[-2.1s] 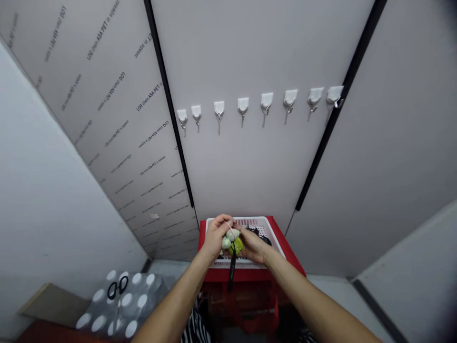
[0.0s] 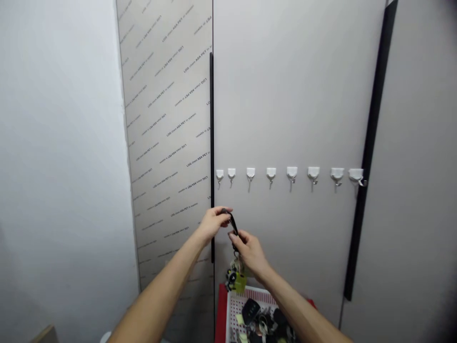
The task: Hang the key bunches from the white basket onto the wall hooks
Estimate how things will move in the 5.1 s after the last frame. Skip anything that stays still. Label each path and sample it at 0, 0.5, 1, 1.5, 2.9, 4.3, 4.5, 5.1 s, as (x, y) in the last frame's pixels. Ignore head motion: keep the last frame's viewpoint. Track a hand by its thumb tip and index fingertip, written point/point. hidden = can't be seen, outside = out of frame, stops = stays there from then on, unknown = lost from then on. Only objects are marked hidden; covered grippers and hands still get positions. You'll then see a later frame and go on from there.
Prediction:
key bunch with green charms and black strap: (236, 270) (222, 222) (223, 227) stops
black car fob with leather strap: (251, 311) (251, 311) (251, 311) (251, 311) (271, 304) (262, 303) (265, 308) (249, 241)
left hand: (230, 216)/(232, 211) (218, 179)/(219, 177) (216, 184)/(220, 183) (231, 254)/(233, 249) (258, 331)/(250, 309) (254, 307)/(257, 299) (251, 291)/(255, 287) (241, 206)/(240, 200)
right hand: (231, 234)/(230, 240) (222, 191)/(222, 195) (219, 197)/(217, 201) (253, 275)/(248, 272) (280, 301)/(278, 303) (271, 292)/(274, 297) (267, 305)/(266, 296) (245, 213)/(241, 212)

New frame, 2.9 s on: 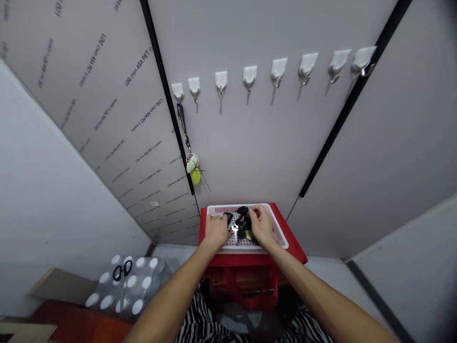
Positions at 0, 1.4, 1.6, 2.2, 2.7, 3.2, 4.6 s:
black car fob with leather strap: (242, 213) (234, 215) (237, 218) (219, 169) (210, 152) (207, 154) (202, 153)
left hand: (231, 232)/(226, 220) (227, 219)/(230, 213) (223, 210)/(228, 206) (204, 127)/(203, 120) (188, 99)/(189, 94) (189, 99)/(195, 97) (232, 236)/(236, 232)
right hand: (249, 210)/(248, 212) (242, 206)/(244, 209) (237, 216)/(237, 210) (209, 136)/(206, 137) (198, 115)/(196, 118) (196, 119)/(195, 132) (255, 235)/(252, 230)

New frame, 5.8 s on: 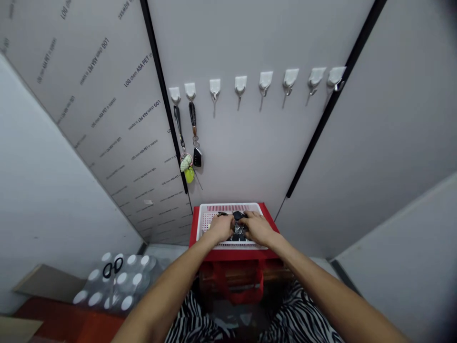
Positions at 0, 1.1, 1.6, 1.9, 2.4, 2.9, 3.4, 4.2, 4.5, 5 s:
large bunch of brass keys on rings: (239, 227) (237, 220) (237, 224) (232, 225) (230, 215) (231, 213) (230, 210) (222, 181) (212, 129) (214, 128)
right hand: (246, 233)/(238, 223) (239, 215)/(238, 210) (241, 220)/(240, 216) (238, 228)/(242, 231) (236, 201)/(236, 206) (240, 199)/(240, 205) (235, 200)/(238, 201) (225, 164)/(223, 168) (218, 106)/(218, 109) (217, 106)/(215, 109)

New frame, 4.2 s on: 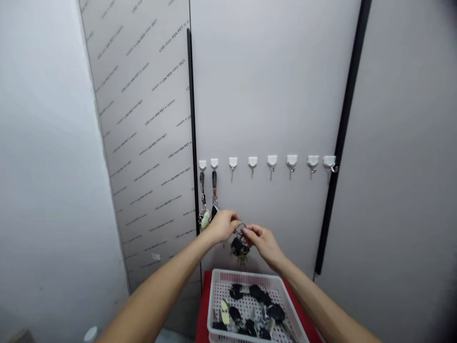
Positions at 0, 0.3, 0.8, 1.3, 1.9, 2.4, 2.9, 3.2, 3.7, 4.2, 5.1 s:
large bunch of brass keys on rings: (240, 248) (231, 195) stops
keys on silver clip: hidden hidden hidden hidden (256, 308) (260, 299) (256, 287) (250, 275) (249, 254) (252, 198) (252, 197)
left hand: (240, 222)/(241, 224) (232, 177)/(232, 175) (228, 179)/(232, 176) (238, 297)/(243, 291) (240, 315)/(243, 308) (257, 299)/(261, 291) (247, 276)/(250, 273) (248, 260)/(252, 258) (248, 235)/(252, 232) (250, 186)/(252, 178) (242, 264)/(245, 255)
right hand: (243, 229)/(241, 233) (237, 180)/(237, 183) (235, 177)/(233, 179) (264, 300)/(257, 295) (265, 310)/(261, 304) (260, 285)/(258, 287) (264, 272)/(263, 267) (259, 274)/(255, 264) (254, 248)/(248, 244) (255, 185)/(254, 187) (261, 257)/(255, 253)

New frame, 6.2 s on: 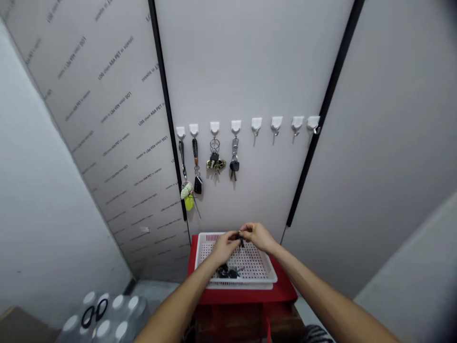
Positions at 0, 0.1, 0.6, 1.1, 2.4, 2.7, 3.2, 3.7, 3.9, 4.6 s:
black-headed key bunch: (239, 238) (240, 235) (254, 152) (256, 145) (255, 149) stops
black-headed key bunch: (221, 250) (221, 250) (221, 250) (221, 250) (222, 250) (226, 245) (234, 231) (260, 194) (275, 165) (274, 150)
left hand: (239, 243)/(241, 234) (240, 237)/(242, 230) (253, 161)/(252, 149) (254, 153)/(256, 143) (212, 247)/(215, 250) (222, 241)/(223, 241) (232, 223)/(235, 218) (256, 182)/(260, 180) (266, 162)/(270, 157) (260, 176)/(265, 168)
right hand: (241, 234)/(240, 236) (241, 228)/(241, 229) (256, 142)/(254, 143) (260, 135)/(256, 136) (230, 253)/(224, 250) (229, 244)/(222, 239) (238, 224)/(236, 228) (263, 185)/(259, 188) (277, 154)/(273, 159) (282, 139)/(277, 143)

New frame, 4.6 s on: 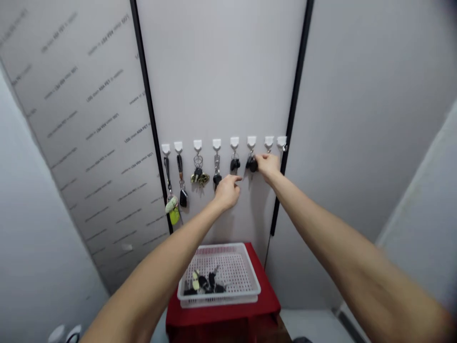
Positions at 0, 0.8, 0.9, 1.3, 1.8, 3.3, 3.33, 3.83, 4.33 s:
black-headed keys on linked rings: (212, 279) (208, 278) (207, 278) (209, 272) (217, 244) (269, 165) stops
small black-headed key bunch: (219, 288) (219, 288) (219, 288) (219, 288) (219, 288) (219, 288) (219, 288) (211, 280) (219, 270)
left hand: (238, 188)/(242, 181) (201, 283)/(206, 282) (201, 279)/(206, 279) (205, 264)/(210, 263) (215, 240)/(218, 238) (242, 212)/(243, 202) (236, 220)/(238, 210) (206, 283)/(213, 280) (214, 266)/(216, 267)
right hand: (256, 154)/(253, 158) (216, 287)/(213, 288) (215, 286)/(213, 288) (214, 265)/(209, 269) (222, 237)/(222, 242) (275, 166)/(274, 163) (273, 174)/(272, 169) (216, 283)/(214, 286) (219, 266)/(217, 269)

